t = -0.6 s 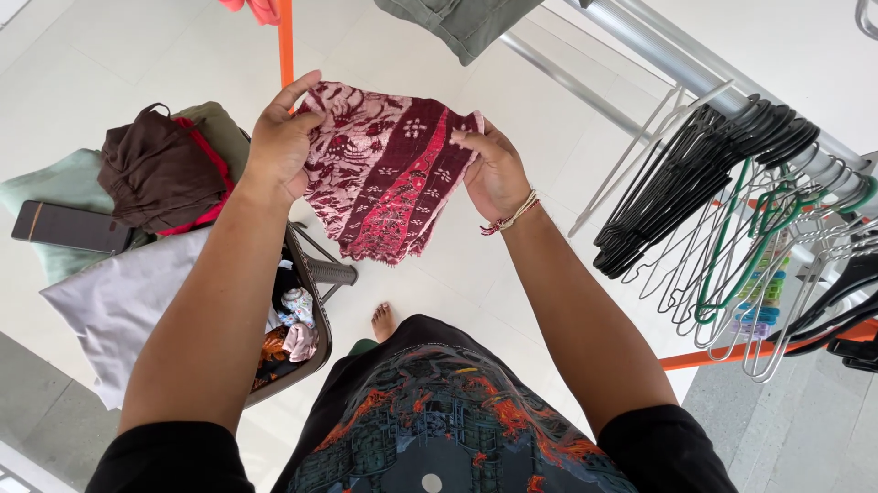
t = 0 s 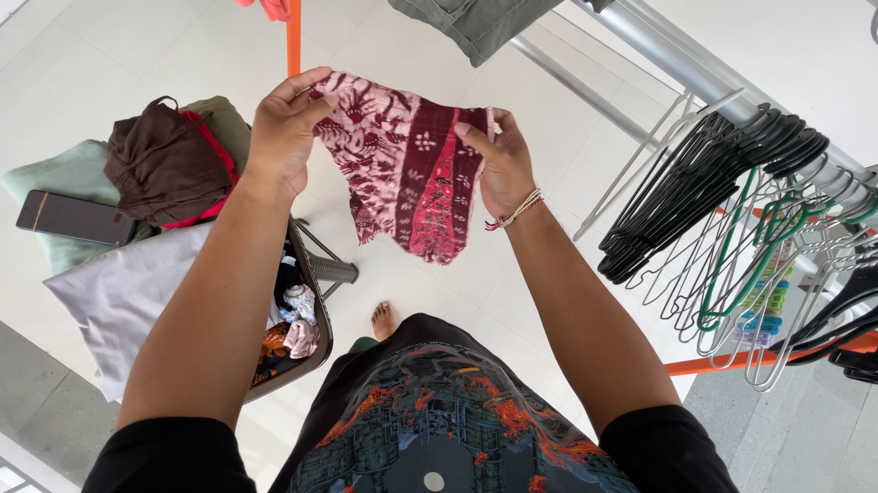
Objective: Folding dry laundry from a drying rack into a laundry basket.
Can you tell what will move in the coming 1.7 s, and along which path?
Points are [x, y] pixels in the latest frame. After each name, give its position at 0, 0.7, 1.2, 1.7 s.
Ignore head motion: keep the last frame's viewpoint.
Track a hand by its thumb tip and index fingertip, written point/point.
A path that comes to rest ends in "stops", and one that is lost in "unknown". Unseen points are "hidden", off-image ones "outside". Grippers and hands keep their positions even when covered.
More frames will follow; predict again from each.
maroon and pink patterned cloth: [405, 164] [423, 155] [418, 165] [426, 176]
left hand: [331, 100]/[329, 73] [362, 104]/[365, 78] [357, 105]/[361, 81] [357, 113]/[364, 93]
right hand: [462, 127]/[478, 115] [489, 134]/[494, 117] [487, 137]/[492, 123] [491, 151]/[495, 136]

